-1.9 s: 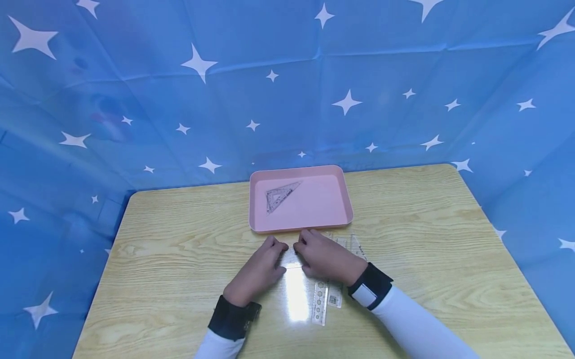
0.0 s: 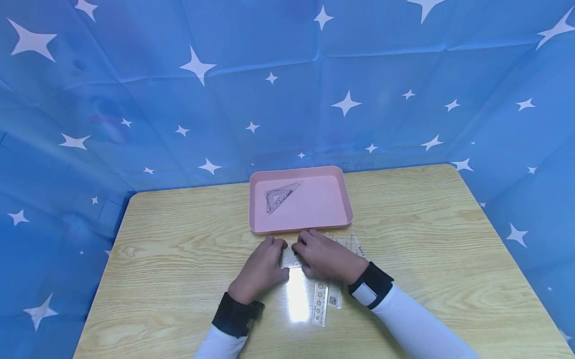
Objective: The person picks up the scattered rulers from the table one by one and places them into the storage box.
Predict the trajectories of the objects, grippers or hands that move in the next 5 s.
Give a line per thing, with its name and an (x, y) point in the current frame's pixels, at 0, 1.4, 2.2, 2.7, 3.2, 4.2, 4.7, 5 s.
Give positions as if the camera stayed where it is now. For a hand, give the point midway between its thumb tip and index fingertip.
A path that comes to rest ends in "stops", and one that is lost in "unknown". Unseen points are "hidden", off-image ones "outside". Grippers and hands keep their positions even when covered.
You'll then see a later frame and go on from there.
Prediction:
clear plastic protractor: (292, 257) (294, 256) (294, 242) (291, 222) (289, 206) (289, 193) stops
left hand: (284, 257) (288, 255) (289, 238) (284, 219) (282, 203) (283, 193) stops
right hand: (298, 253) (299, 253) (297, 239) (297, 221) (298, 206) (294, 194) (294, 191) (296, 187)

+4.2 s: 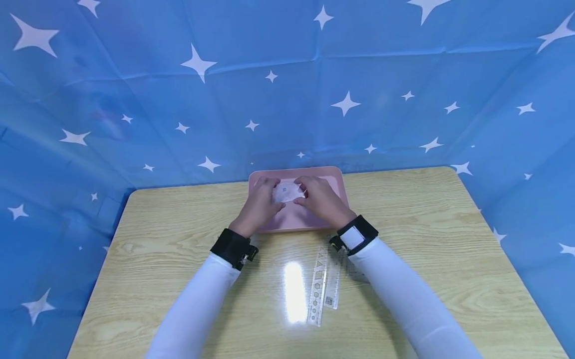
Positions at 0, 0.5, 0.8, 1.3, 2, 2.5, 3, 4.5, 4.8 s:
left hand: (281, 191) (284, 190) (283, 189) (282, 189) (282, 196) (283, 189) (293, 197) (311, 253) (308, 258)
right hand: (293, 192) (293, 190) (295, 186) (310, 189) (330, 207) (335, 211) (337, 222) (315, 251) (315, 251)

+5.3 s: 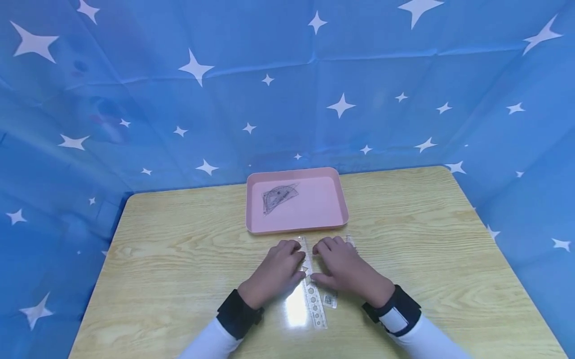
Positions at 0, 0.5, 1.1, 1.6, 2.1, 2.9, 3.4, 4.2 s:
clear ruler with shape stencils: (311, 281) (306, 280) (307, 275) (303, 271) (302, 268) (301, 260) stops
left hand: (303, 263) (295, 265) (288, 267) (277, 273) (276, 273) (278, 263) stops
right hand: (311, 263) (309, 283) (318, 276) (321, 264) (319, 258) (319, 247) (320, 256) (320, 256)

